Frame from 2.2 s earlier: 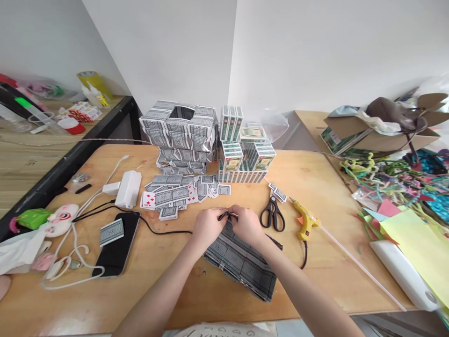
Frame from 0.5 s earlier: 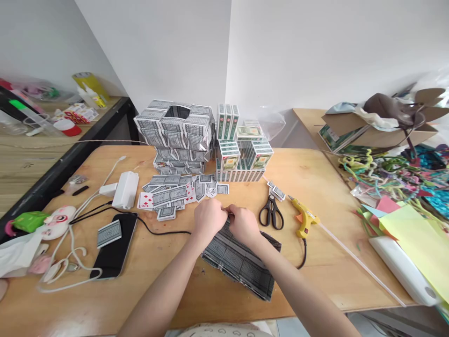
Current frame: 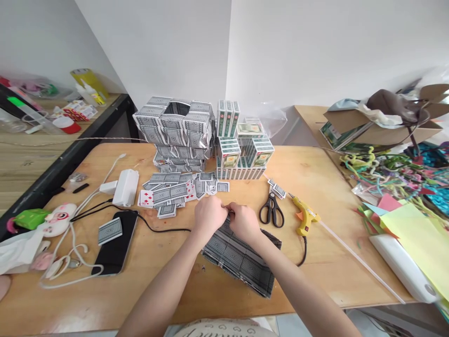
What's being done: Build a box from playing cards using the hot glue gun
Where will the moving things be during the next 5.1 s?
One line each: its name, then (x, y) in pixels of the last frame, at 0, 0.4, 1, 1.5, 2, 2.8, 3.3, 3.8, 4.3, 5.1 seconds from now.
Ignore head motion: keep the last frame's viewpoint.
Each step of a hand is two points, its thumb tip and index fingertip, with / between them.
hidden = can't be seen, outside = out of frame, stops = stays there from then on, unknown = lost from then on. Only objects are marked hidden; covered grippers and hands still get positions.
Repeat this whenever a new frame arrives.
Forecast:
left hand: (223, 208)/(222, 212) (224, 209)/(224, 211) (223, 213)/(226, 212) (223, 210)/(224, 212) (222, 217)/(227, 208) (224, 223)/(222, 226) (229, 224)/(227, 229) (222, 218)/(228, 217) (227, 228)/(231, 226) (238, 255)/(237, 245)
right hand: (232, 214)/(225, 211) (233, 214)/(226, 212) (234, 214)/(226, 213) (234, 215)/(226, 212) (234, 214)/(226, 212) (230, 228)/(226, 225) (243, 228)/(241, 239) (246, 228)/(237, 234) (240, 227)/(233, 226) (241, 235)/(243, 240)

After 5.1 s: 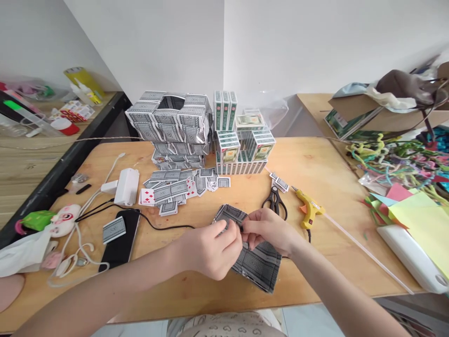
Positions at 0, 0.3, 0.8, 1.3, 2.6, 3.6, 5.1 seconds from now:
open tray made of playing cards: (247, 253) (247, 253) (247, 253) (247, 253) (247, 253) (232, 179) (234, 203)
left hand: (238, 252)/(237, 241) (238, 248)/(237, 241) (236, 239)/(235, 234) (231, 225)/(234, 226) (216, 208)/(225, 209) (197, 201)/(181, 173) (189, 202)/(186, 186)
right hand: (241, 231)/(243, 237) (242, 230)/(242, 234) (242, 221)/(241, 227) (243, 221)/(242, 228) (257, 200)/(258, 211) (294, 200)/(285, 188) (271, 233)/(280, 189)

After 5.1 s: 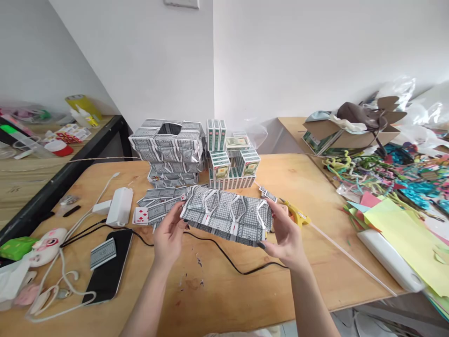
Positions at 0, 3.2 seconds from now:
left hand: (186, 217)/(183, 202) (237, 246)/(232, 210)
right hand: (260, 241)/(266, 201) (255, 207)/(248, 203)

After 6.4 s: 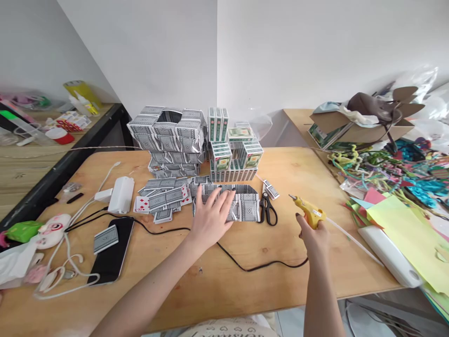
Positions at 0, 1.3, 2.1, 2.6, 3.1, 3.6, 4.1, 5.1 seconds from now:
open tray made of playing cards: (227, 203) (228, 206) (224, 212) (224, 212) (224, 213) (222, 208) (218, 203) (218, 203)
yellow hot glue gun: hidden (257, 193) (289, 210) (302, 217) (294, 218) (293, 223) stops
left hand: (232, 218)/(236, 194) (230, 221)/(229, 199) (231, 236)/(229, 233) (228, 233)/(230, 235) (228, 232)/(231, 235) (228, 226)/(230, 227) (226, 219)/(227, 221) (226, 220)/(225, 221)

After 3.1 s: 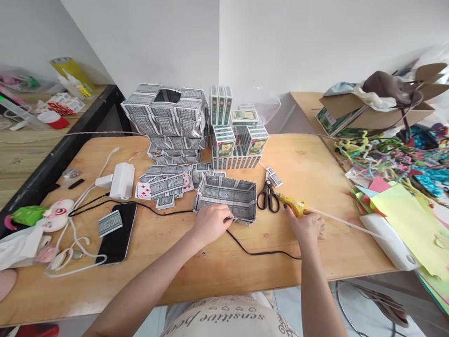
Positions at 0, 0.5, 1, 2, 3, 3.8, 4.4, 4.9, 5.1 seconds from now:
open tray made of playing cards: (226, 199) (224, 195) (220, 190) stops
left hand: (230, 218)/(233, 221) (230, 212)/(232, 213) (227, 205)/(228, 207) (227, 206)/(227, 208) (226, 205)/(225, 211) (228, 206)/(230, 206) (228, 205)/(229, 206) (226, 205)/(229, 207) (228, 202)/(229, 205)
right hand: (287, 207)/(305, 212) (244, 221)/(241, 207) (239, 210)/(236, 199) (244, 206)/(232, 204) (243, 206)/(233, 204) (243, 206)/(233, 204) (242, 206)/(233, 204) (243, 206)/(241, 204) (242, 208)/(239, 204)

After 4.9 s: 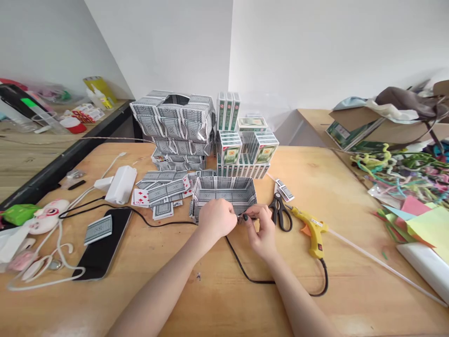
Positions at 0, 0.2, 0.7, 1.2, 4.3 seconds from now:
open tray made of playing cards: (224, 198) (224, 197) (225, 195) (229, 213) (241, 199)
left hand: (229, 217)/(233, 220) (231, 214)/(233, 217) (233, 210)/(229, 211) (237, 202)/(233, 201) (204, 180)/(211, 169)
right hand: (249, 219)/(247, 217) (248, 221)/(244, 217) (259, 212)/(268, 193) (256, 228)/(239, 200) (290, 205)/(258, 199)

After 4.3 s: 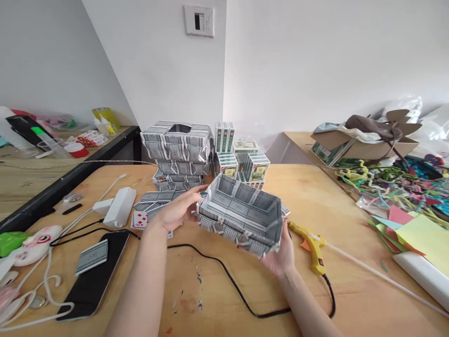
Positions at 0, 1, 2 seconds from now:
open tray made of playing cards: (241, 215) (264, 205) (235, 220)
small playing card piece: hidden (179, 197) (176, 168)
left hand: (206, 198)/(212, 188) (180, 205)/(180, 196) (179, 186)/(184, 175)
right hand: (286, 218)/(257, 214) (298, 225)/(287, 213) (267, 224)/(259, 223)

